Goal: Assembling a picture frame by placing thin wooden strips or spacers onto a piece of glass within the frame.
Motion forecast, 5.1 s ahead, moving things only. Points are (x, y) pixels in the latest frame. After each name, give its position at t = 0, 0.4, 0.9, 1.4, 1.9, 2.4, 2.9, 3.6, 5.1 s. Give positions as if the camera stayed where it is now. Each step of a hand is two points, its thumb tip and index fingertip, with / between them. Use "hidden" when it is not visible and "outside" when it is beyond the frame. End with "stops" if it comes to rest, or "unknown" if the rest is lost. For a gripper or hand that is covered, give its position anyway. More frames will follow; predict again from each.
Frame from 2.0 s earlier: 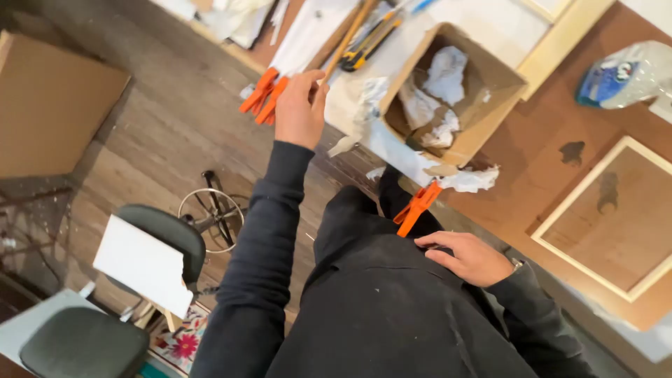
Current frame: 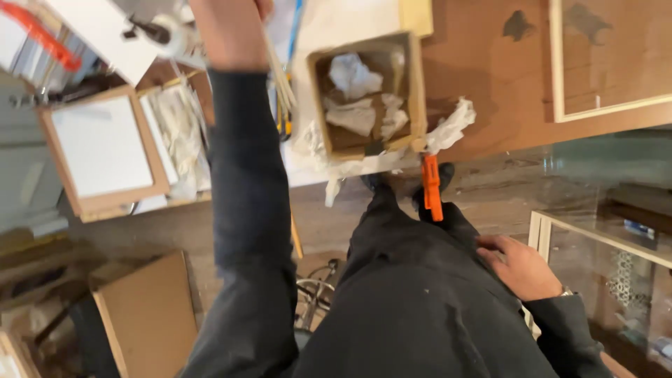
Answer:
thin white spacer strip: hidden hidden (644, 142) outside outside outside outside outside outside
thin white spacer strip: (277, 71) (528, 177) outside (623, 93) (649, 47) outside stops
left hand: outside/(262, 3) (496, 135)/(500, 118) (644, 192)/(644, 182) (576, 109)/(564, 105) (592, 77)/(581, 70) outside outside outside (667, 19)/outside
right hand: (482, 248)/(479, 236) (516, 217)/(501, 204) (661, 206)/(648, 210) outside outside outside outside outside outside

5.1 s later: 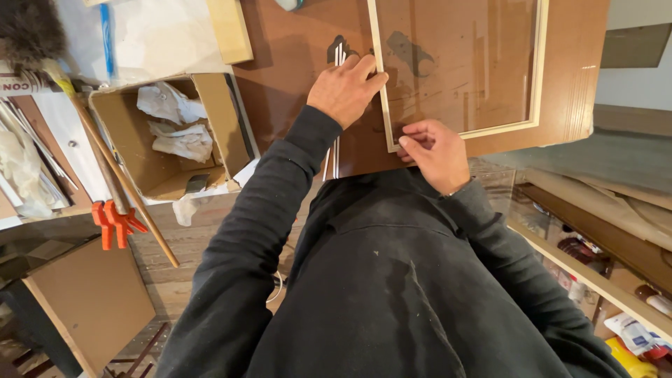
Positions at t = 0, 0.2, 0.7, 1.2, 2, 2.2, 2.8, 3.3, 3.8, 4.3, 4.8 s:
left hand: (369, 86)/(380, 78) (369, 86)/(380, 78) (371, 86)/(380, 77) (355, 106)/(354, 97) (357, 136)/(344, 137) (367, 123)/(358, 113) (368, 108)/(360, 97) (367, 109)/(362, 98) (338, 128)/(327, 120) (312, 150)/(311, 153) (312, 151)/(308, 154)
right hand: (405, 141)/(406, 134) (417, 151)/(416, 144) (406, 164)/(405, 148) (412, 162)/(411, 149) (454, 157)/(463, 155) (509, 128)/(515, 126) (515, 117)/(518, 107) (518, 117)/(518, 108) (522, 115)/(523, 106) (521, 114)/(521, 108) (527, 112)/(527, 107)

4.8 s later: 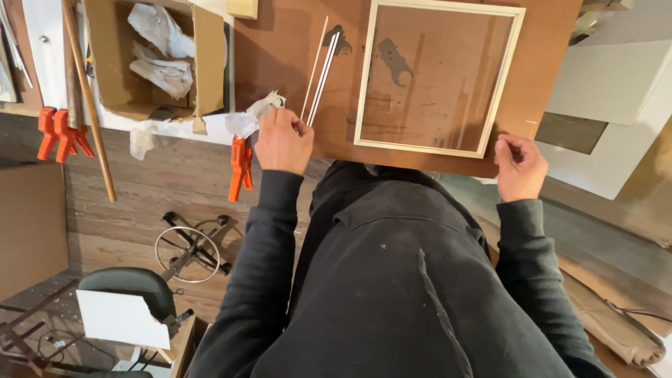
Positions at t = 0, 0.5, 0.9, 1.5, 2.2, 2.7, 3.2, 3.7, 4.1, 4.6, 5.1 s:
thin white spacer strip: (313, 76) (456, 142) (447, 143) (435, 142) (436, 138) (504, 105) (422, 142) (412, 146) (414, 146) stops
left hand: (300, 124)/(295, 125) (401, 163)/(405, 161) (361, 148)/(366, 148) (364, 140)/(367, 138) (366, 136)/(370, 132) (377, 142)/(377, 135) (350, 141)/(353, 128) (357, 143)/(360, 135) (358, 143)/(361, 142) stops
right hand: (500, 144)/(501, 140) (456, 134)/(436, 137) (515, 125)/(486, 130) (499, 129)/(473, 131) (488, 137)/(479, 134) (490, 114)/(484, 103) (425, 139)/(426, 135) (413, 144)/(413, 140) (418, 142)/(418, 139) (490, 153)/(493, 148) (476, 155)/(481, 153)

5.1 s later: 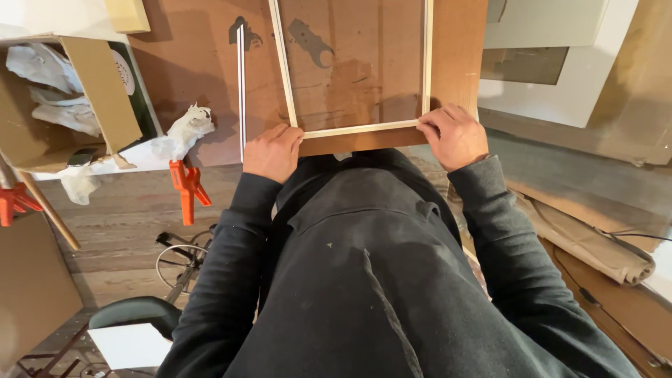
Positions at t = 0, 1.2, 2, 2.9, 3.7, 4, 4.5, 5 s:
thin white spacer strip: hidden hidden hidden hidden (232, 82) (212, 66) (259, 84) (349, 58)
left hand: (299, 138)/(298, 138) (298, 138)/(296, 138) (298, 139)/(296, 138) (240, 130)/(235, 135) (234, 129)/(230, 132) (243, 114)/(240, 112) (254, 93)/(259, 83) (270, 53)/(273, 43)
right hand: (420, 126)/(425, 123) (419, 123)/(423, 121) (424, 113)/(436, 108) (426, 127)/(437, 117) (400, 125)/(406, 119) (325, 140)/(327, 129) (319, 133)/(322, 133) (428, 70)/(426, 67)

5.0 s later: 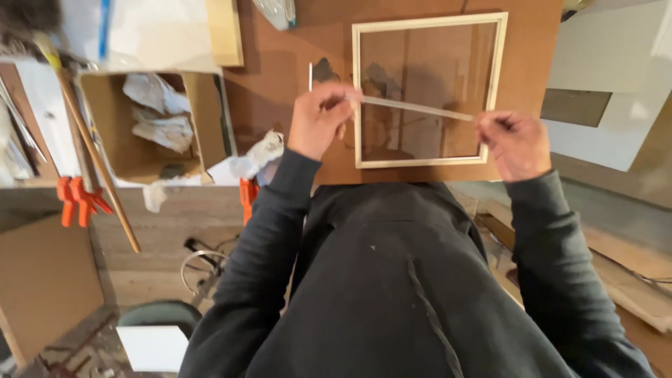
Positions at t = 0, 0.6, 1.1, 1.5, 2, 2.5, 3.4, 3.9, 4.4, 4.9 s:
thin white spacer strip: (418, 108) (435, 31) (430, 21) (432, 21) (500, 37) (482, 57) (443, 79) (535, 57) (619, 63) (574, 61)
left hand: (351, 100)/(355, 91) (358, 58)/(353, 48) (358, 55)/(362, 26) (358, 58)/(369, 26) (439, 61)/(446, 42) (407, 71)/(405, 71) (376, 81)/(377, 65) (468, 52)/(475, 35) (573, 36)/(582, 22) (508, 36)/(515, 28)
right hand: (488, 123)/(486, 120) (507, 36)/(508, 27) (499, 22)/(501, 18) (498, 22)/(502, 20) (502, 63)/(494, 76) (518, 74)/(517, 58) (522, 77)/(517, 83) (614, 62)/(602, 77) outside/(664, 95) (645, 78)/(640, 84)

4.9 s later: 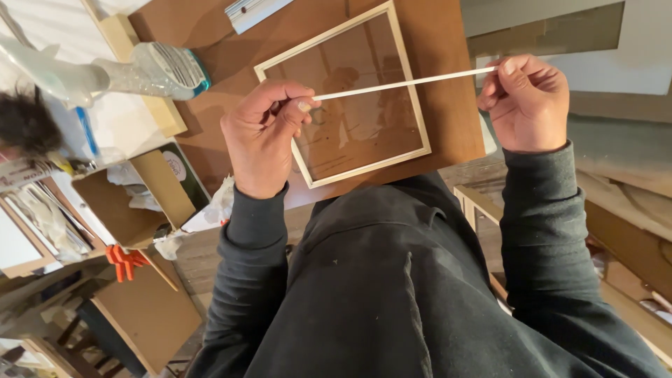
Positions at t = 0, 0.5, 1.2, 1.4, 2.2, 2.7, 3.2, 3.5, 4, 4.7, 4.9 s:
thin white spacer strip: (405, 83) (369, 64) (340, 52) (339, 50) (329, 43) (329, 44) (334, 57) stops
thin white spacer strip: (197, 166) (197, 166) (197, 166) (197, 166) (197, 166) (197, 166) (197, 166) (226, 177) (227, 179) (265, 152) (273, 144)
left hand: (304, 100)/(306, 92) (263, 104)/(253, 87) (267, 75)/(259, 68) (267, 71)/(261, 68) (262, 65)/(255, 67) (263, 66)/(254, 68) (224, 133)/(219, 136) (255, 174)/(248, 177) (263, 181)/(259, 183) (305, 144)/(297, 144) (311, 142)/(302, 140)
right hand: (511, 63)/(506, 71) (436, 45)/(433, 52) (396, 29)/(397, 40) (391, 27)/(391, 37) (392, 33)/(386, 25) (387, 37)/(380, 22) (421, 66)/(417, 62) (386, 114)/(387, 109) (347, 161)/(346, 153) (339, 183)/(339, 179) (342, 182)/(343, 182)

